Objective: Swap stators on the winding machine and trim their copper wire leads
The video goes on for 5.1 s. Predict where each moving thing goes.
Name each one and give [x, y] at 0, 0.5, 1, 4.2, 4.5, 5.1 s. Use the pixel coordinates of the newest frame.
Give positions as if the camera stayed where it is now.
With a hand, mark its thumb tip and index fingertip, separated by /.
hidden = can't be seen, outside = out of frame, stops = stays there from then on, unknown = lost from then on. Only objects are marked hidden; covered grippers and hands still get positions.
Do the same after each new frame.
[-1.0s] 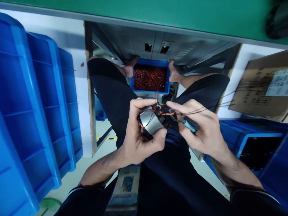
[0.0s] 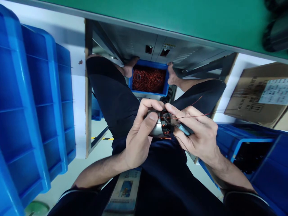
copper-wound stator: [160, 124] [155, 111] [154, 116] outside hidden hidden
blue-handled wire cutters: [180, 126] [172, 107] [182, 121] [145, 75] outside outside
left hand: [156, 111]/[160, 112] [153, 104]/[152, 101] [158, 112]/[156, 101] unknown
right hand: [177, 124]/[168, 105] [169, 110]/[158, 98] [179, 121]/[166, 101] [148, 105]/[137, 62] outside [217, 102]/[212, 94]

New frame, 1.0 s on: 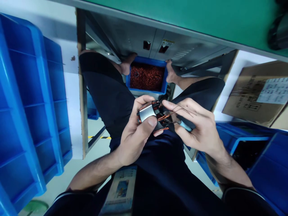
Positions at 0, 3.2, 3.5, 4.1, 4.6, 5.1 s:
blue-handled wire cutters: [181, 123] [142, 74] outside outside stops
right hand: [178, 122]/[164, 102] [146, 106]/[133, 59] outside [216, 102]/[211, 94] [287, 93]/[279, 77] outside

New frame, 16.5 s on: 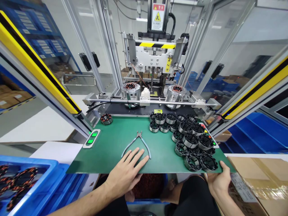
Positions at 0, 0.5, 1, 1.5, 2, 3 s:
left hand: [138, 170]/[148, 157] [138, 170]/[148, 157] [137, 170]/[148, 157] [140, 171]/[148, 157] [140, 171]/[148, 157] [130, 149]/[129, 144]

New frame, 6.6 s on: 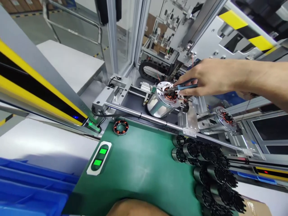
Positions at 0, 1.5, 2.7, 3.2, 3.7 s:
blue-handled wire cutters: [181, 88] [200, 144] [175, 177] stops
right hand: [179, 95]/[179, 82] [203, 156]/[186, 132] unknown

